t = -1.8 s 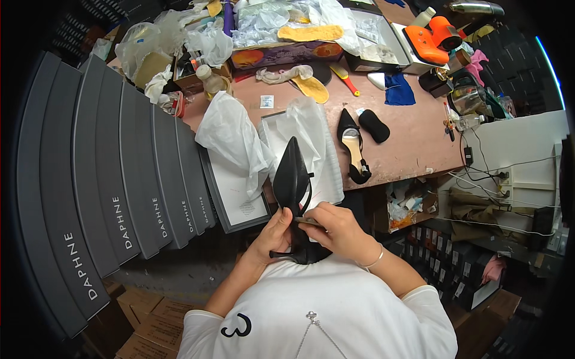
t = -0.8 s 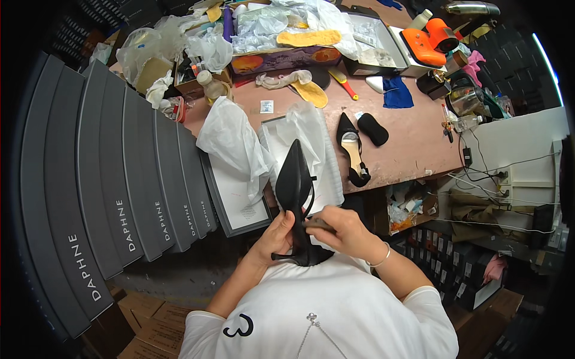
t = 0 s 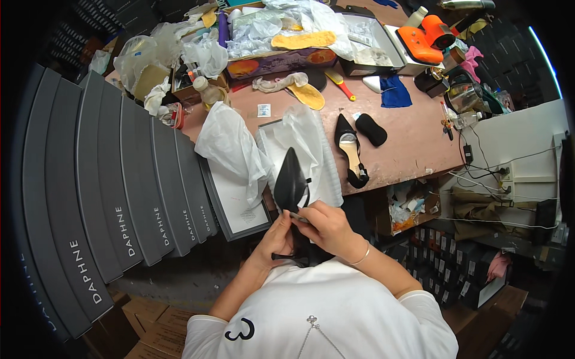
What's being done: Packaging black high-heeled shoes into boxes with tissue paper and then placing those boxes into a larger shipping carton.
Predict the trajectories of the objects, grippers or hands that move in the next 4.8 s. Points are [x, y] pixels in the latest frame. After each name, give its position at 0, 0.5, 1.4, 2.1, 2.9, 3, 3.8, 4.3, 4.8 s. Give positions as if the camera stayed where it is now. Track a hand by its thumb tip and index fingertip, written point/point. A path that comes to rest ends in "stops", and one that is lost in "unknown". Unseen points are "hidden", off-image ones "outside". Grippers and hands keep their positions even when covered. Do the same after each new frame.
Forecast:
black high-heeled shoe: [292, 203] [293, 207] [310, 189] [284, 182] [270, 192] [295, 202] [276, 230] [275, 233] [327, 232]
small gray-brown eraser block: [298, 217] [307, 226] [360, 130] [326, 93] stops
left hand: [285, 213]/[306, 213] [288, 216]/[307, 214] [322, 208]/[316, 197] [283, 188]/[293, 183] [271, 185]/[273, 184] [292, 193]/[291, 194] [277, 227]/[277, 209] [279, 228]/[269, 211] [338, 232]/[321, 213]
right hand: [300, 228]/[302, 217] [308, 239]/[310, 226] [353, 134]/[358, 132] [347, 150]/[342, 146] [320, 241]/[318, 221] [329, 245]/[327, 228] [315, 258]/[303, 251] [316, 252]/[301, 248] [367, 183]/[357, 184]

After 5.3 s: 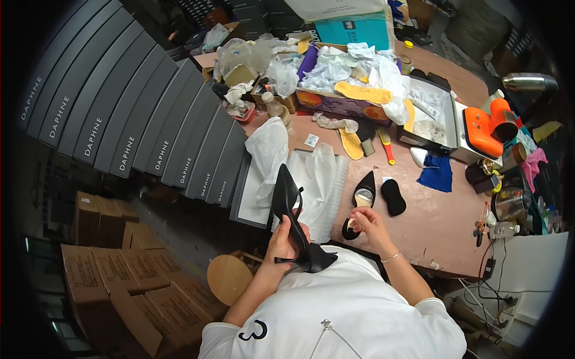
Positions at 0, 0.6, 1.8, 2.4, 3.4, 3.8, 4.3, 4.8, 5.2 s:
black high-heeled shoe: [294, 222] [294, 207] [285, 197] [279, 195] [269, 199] [262, 203] [276, 214] [281, 220] [285, 217]
off-white cleaning rag: [335, 123] [335, 123] [321, 126] [277, 103] [301, 97] [271, 106] [295, 227] [302, 233] [303, 229]
left hand: [280, 215]/[300, 210] [285, 204]/[301, 197] [280, 200]/[290, 193] [275, 198]/[286, 196] [254, 199]/[276, 193] [247, 204]/[269, 196] [260, 214]/[283, 212] [272, 222]/[292, 213] [273, 219]/[293, 214]
right hand: [357, 214]/[352, 212] [323, 233]/[320, 228] [315, 121]/[319, 123] [273, 97]/[273, 93] [298, 88]/[306, 83] [269, 100]/[270, 96] [295, 231]/[296, 228] [299, 232]/[302, 229] [301, 231]/[305, 226]

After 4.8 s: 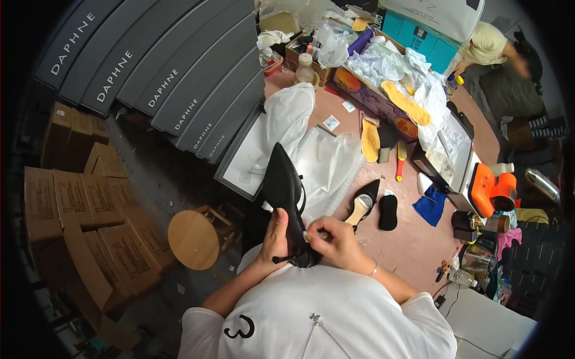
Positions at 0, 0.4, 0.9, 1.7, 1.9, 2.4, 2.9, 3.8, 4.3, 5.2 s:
black high-heeled shoe: [288, 207] [295, 206] [292, 204] [289, 203] [289, 204] [296, 207] [292, 202] [295, 196] [335, 216] [316, 239]
off-white cleaning rag: [316, 235] [315, 233] [312, 234] [415, 160] [362, 184] [315, 226] [323, 233] [391, 181] [400, 177] [400, 177]
left hand: [280, 209]/[300, 202] [283, 207]/[302, 204] [278, 204]/[299, 198] [273, 199]/[296, 193] [276, 203]/[298, 197] [286, 209]/[302, 200] [283, 211]/[300, 202] [285, 190]/[302, 193] [322, 215]/[319, 197] [276, 138]/[281, 129]
right hand: [309, 230]/[312, 228] [312, 230]/[317, 225] [309, 228]/[316, 223] [420, 160]/[422, 160] [352, 209]/[354, 205] [310, 227]/[315, 218] [322, 235]/[326, 225] [412, 160]/[419, 150] [353, 257]/[324, 222] [344, 276]/[313, 244]

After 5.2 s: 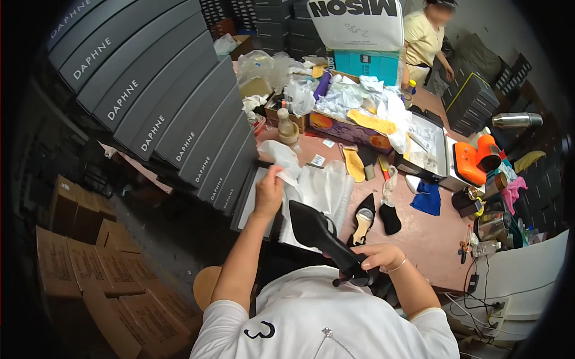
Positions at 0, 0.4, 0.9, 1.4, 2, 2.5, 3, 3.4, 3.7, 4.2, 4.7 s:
black high-heeled shoe: [330, 243] [326, 233] [317, 235] [319, 204] [285, 185] [336, 206] [375, 228] [307, 206] hidden hidden hidden
black high-heeled shoe: [363, 223] [363, 223] [363, 223] [363, 223] [363, 223] [363, 223] [363, 223] [363, 223] [365, 221] [334, 230] [326, 233]
translucent white shoe bag: [283, 162] [294, 183] [305, 159] [318, 181] [294, 188] [332, 189] [374, 211] [315, 202] [319, 200] stops
translucent white shoe bag: [322, 188] [322, 188] [322, 188] [322, 188] [322, 188] [331, 172] [338, 159] [338, 124] [326, 176] [313, 160] [324, 173]
left hand: [278, 177]/[280, 170] [259, 208]/[259, 203] [306, 188]/[314, 175] [291, 239]/[313, 229] [266, 255]/[275, 230] [307, 235]/[305, 216] [326, 124]/[330, 123] [307, 144]/[300, 149] [311, 188]/[297, 186] [296, 196]/[303, 183] [302, 190]/[305, 176]
right hand: [362, 263]/[330, 251] [335, 226]/[316, 230] [345, 251]/[309, 238] [307, 215]/[304, 207] [290, 200]/[286, 183] [344, 232]/[330, 220] [350, 239]/[353, 232] [300, 226]/[311, 218] [347, 250]/[364, 237] [360, 235]/[344, 227] [367, 251]/[351, 239]

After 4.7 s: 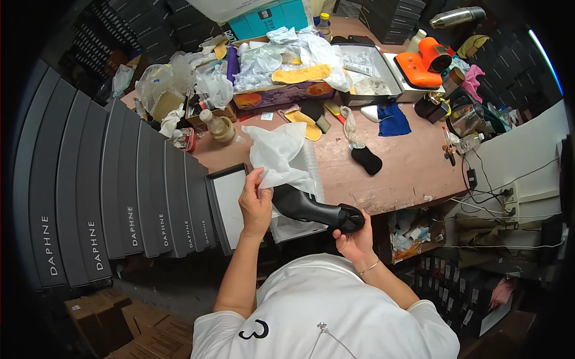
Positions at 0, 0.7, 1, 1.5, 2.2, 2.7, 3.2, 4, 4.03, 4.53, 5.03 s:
black high-heeled shoe: hidden [285, 192] [285, 192] [285, 192] [286, 189] [295, 201] hidden hidden hidden hidden hidden
black high-heeled shoe: [314, 211] [325, 176] [288, 161] [338, 183] [344, 176] [337, 174] [352, 181] [286, 196] [285, 195] [268, 197] hidden
translucent white shoe bag: [279, 157] [334, 177] [295, 180] [338, 189] [343, 174] [337, 172] [348, 187] [286, 196] [285, 195] [266, 195] hidden
gray shoe box with white interior: [292, 197] [292, 197] [292, 197] [292, 197] [292, 197] [292, 197] [292, 197] [292, 197] [292, 197] [292, 197] [278, 193]
white ribbed liner sheet: [313, 175] [313, 175] [313, 175] [313, 175] [267, 197] [263, 190] [286, 190] [303, 184] [302, 185] [288, 186] [279, 189]
left hand: [266, 187]/[261, 171] [365, 263]/[372, 248] [283, 213]/[267, 191] [320, 187]/[300, 165] [270, 225]/[271, 226] [265, 218]/[266, 213] [296, 209]/[289, 194] [292, 197]/[279, 189] [290, 195]/[278, 188] [291, 197]/[282, 186] [263, 231]/[257, 226]
right hand: [363, 209]/[342, 206] [337, 208]/[328, 191] [299, 240]/[292, 222] [332, 189]/[326, 173] [290, 215]/[295, 204] [340, 197]/[343, 174] [363, 215]/[355, 195] [315, 203]/[315, 208] [315, 201]/[314, 205] [345, 191]/[345, 188] [281, 219]/[268, 190]

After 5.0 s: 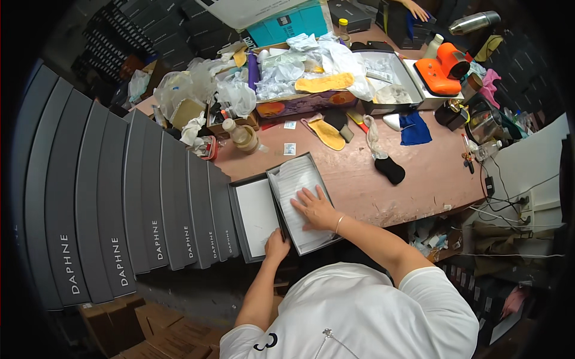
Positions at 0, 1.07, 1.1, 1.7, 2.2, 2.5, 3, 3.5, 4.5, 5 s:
gray shoe box with white interior: [304, 204] [313, 230] [319, 231] [462, 196] [473, 226] [473, 226] [473, 226] [473, 226] hidden hidden
gray shoe box lid: [257, 217] [308, 221] [314, 223] [467, 192] [480, 228] [480, 228] [480, 228] [480, 228] hidden hidden
left hand: [285, 239]/[279, 234] [280, 219]/[291, 221] [282, 221]/[294, 223] [441, 175]/[434, 167] [412, 276]/[417, 271] [437, 251]/[435, 250] [418, 312]/[418, 311] outside outside outside
right hand: [304, 228]/[293, 199] [316, 210]/[322, 195] [319, 216]/[325, 198] [409, 318]/[405, 312] [395, 328]/[395, 323] [424, 324]/[422, 319] [376, 354]/[372, 353] outside outside outside

